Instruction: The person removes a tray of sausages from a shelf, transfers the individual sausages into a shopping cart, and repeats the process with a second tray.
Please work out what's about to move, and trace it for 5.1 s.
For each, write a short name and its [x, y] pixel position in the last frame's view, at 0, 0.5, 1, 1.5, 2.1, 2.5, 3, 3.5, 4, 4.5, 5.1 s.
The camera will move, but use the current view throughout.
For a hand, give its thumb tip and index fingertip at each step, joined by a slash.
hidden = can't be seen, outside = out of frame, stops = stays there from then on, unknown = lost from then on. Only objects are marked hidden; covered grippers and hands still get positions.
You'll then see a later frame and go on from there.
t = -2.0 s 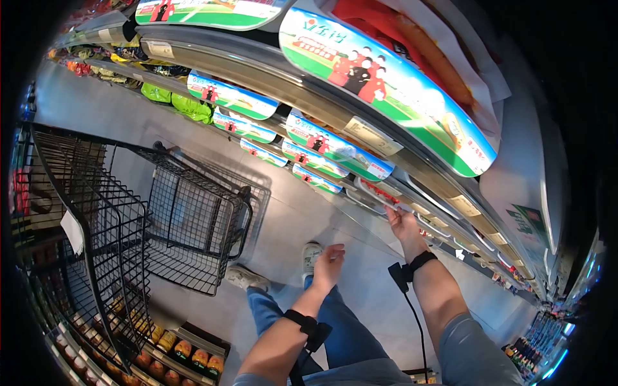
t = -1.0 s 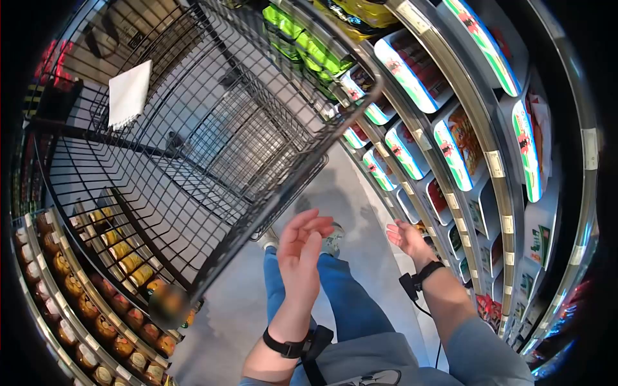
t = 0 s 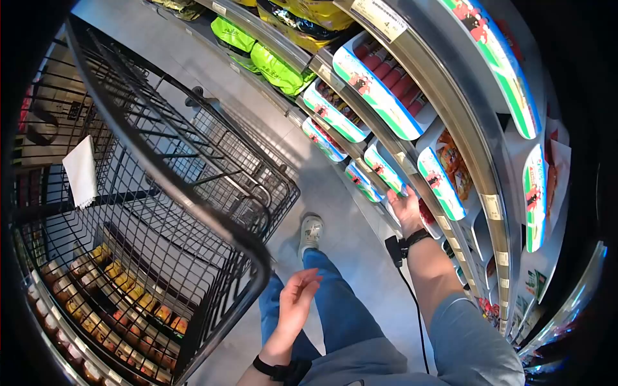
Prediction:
white tray of red sausages: [388, 169] [379, 178] [376, 195] [364, 207] [359, 265] [424, 342] hidden outside outside outside [150, 385]
red wrapped sausage: hidden hidden [375, 178] [355, 199] [340, 259] [379, 350] outside outside outside outside outside
left hand: [314, 284]/[317, 271] [338, 269]/[340, 256] [325, 274]/[330, 264] [305, 283]/[309, 278] [303, 318]/[299, 285] outside/[313, 378] outside outside outside outside outside
right hand: [407, 184]/[398, 186] [386, 206]/[379, 206] [376, 231]/[368, 230] [358, 259]/[356, 253] [368, 324]/[365, 308] outside/[406, 380] outside outside outside outside outside

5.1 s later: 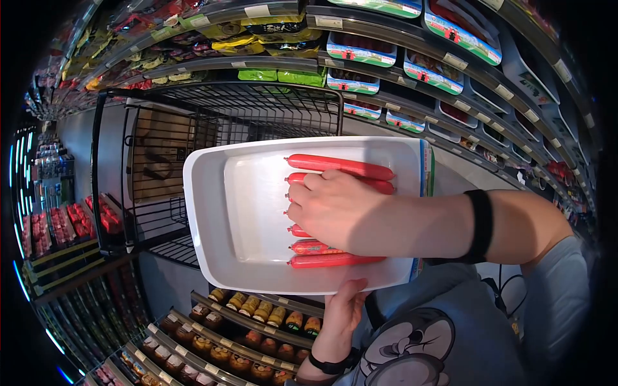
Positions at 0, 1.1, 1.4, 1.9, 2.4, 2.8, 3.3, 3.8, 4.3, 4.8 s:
red wrapped sausage: [336, 216] [347, 204] [348, 212] [346, 210] [350, 213] [350, 212] [343, 211] [345, 213] [340, 220] [336, 206]
right hand: [317, 219]/[306, 210] [422, 167]/[410, 158] [421, 176]/[412, 169] [417, 174]/[409, 170] [413, 206]/[407, 179] [415, 209]/[413, 177] [410, 204]/[409, 173] [413, 212]/[428, 206] [407, 215]/[424, 203] [403, 195]/[407, 169]

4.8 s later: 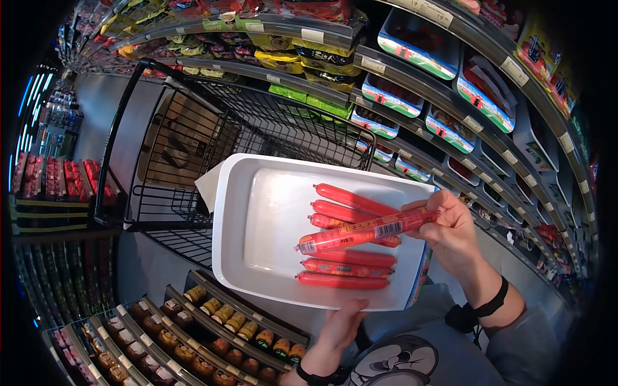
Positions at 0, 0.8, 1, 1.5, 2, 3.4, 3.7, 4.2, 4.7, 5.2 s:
right hand: [422, 231]/[430, 211] [428, 225]/[426, 207] [426, 225]/[426, 210] [430, 221]/[428, 208] [429, 219]/[427, 208] [435, 229]/[432, 210] [425, 236]/[429, 214] [422, 236]/[428, 213] [426, 228]/[428, 209] [434, 222]/[430, 207]

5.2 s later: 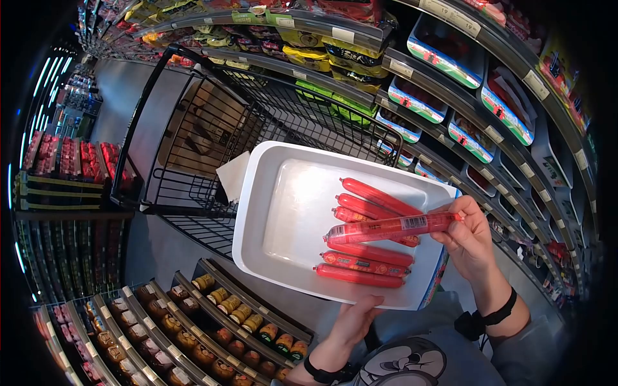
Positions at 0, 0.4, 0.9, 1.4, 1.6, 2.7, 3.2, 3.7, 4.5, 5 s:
white tray of red sausages: [340, 227] [340, 226] [342, 228] [344, 227] [346, 227] [349, 228] [347, 228] [349, 228] [445, 204] [435, 199]
red wrapped sausage: [391, 228] [391, 229] [394, 228] [395, 225] [395, 228] [396, 223] [395, 222] [423, 225] [444, 227] [431, 212]
left hand: [378, 297]/[378, 279] [378, 296]/[378, 279] [379, 297]/[377, 280] [379, 297]/[377, 280] [379, 297]/[375, 279] [379, 296]/[377, 279] [378, 297]/[375, 277] [380, 298]/[376, 277] [426, 260]/[426, 248] [409, 236]/[403, 225]
right hand: [456, 223]/[453, 209] [458, 219]/[452, 207] [461, 214]/[452, 206] [462, 214]/[451, 209] [458, 216]/[453, 212] [457, 207]/[437, 214] [454, 204]/[435, 214] unknown

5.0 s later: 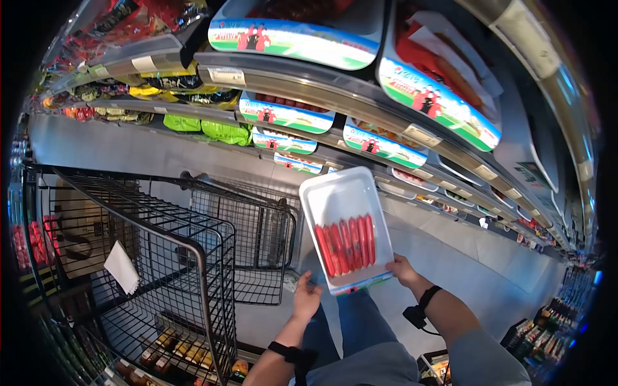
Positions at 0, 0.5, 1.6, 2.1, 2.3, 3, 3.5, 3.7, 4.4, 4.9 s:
white tray of red sausages: [348, 230] [361, 185] [354, 161] stops
red wrapped sausage: [347, 245] [356, 181] hidden hidden hidden hidden hidden hidden hidden hidden
white tray for yellow and orange sausages: [284, 141] [284, 141] [284, 141] [279, 139] [280, 138] [286, 162] [293, 167] [293, 177] [341, 272] outside
bunch of yellow and orange sausages: hidden hidden [290, 133] [288, 130] [290, 130] [295, 156] [298, 162] [298, 176] [347, 275] [316, 318]
left hand: [319, 288]/[310, 273] [338, 264]/[334, 254] [325, 262]/[321, 253] [309, 282]/[306, 275] [309, 286]/[305, 278] [315, 280]/[312, 272] [316, 281]/[313, 274] [303, 283]/[302, 276] [335, 333]/[325, 306] outside
right hand: [387, 267]/[383, 259] [385, 211]/[384, 206] [367, 182]/[372, 174] [308, 140]/[314, 140] [309, 134]/[311, 137] [315, 183]/[314, 182] [319, 195]/[316, 192] [330, 212]/[327, 204] [412, 300]/[403, 290] [440, 378]/[429, 357]

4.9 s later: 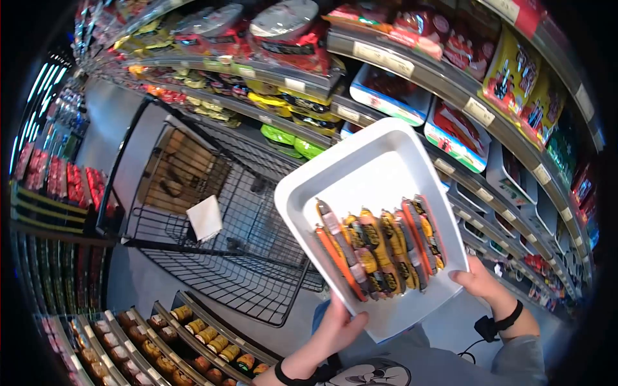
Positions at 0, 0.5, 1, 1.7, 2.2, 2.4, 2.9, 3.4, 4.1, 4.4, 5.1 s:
white tray for yellow and orange sausages: [373, 227] [271, 275] [258, 275] [225, 221] [263, 240] [270, 238] [269, 234] [233, 225] [213, 213] [220, 213] [183, 207]
bunch of yellow and orange sausages: [379, 250] [291, 280] [276, 275] [242, 232] [298, 255] [302, 249] [302, 249] [301, 243] [279, 247] [294, 245] [288, 244]
left hand: [365, 315]/[353, 281] [261, 339]/[245, 304] [233, 327]/[214, 290] [200, 271]/[185, 223] [256, 306]/[243, 269] [264, 307]/[254, 271] [271, 308]/[260, 273] [223, 287]/[202, 246] [181, 221]/[187, 197] [192, 220]/[195, 204] [168, 201]/[174, 179]
right hand: [454, 276]/[446, 262] [351, 308]/[341, 289] [329, 305]/[320, 296] [342, 279]/[333, 258] [357, 281]/[349, 268] [352, 278]/[344, 266] [344, 247]/[334, 240] [302, 270]/[291, 258] [263, 271]/[267, 262] [268, 251]/[268, 246] [265, 249]/[268, 245]

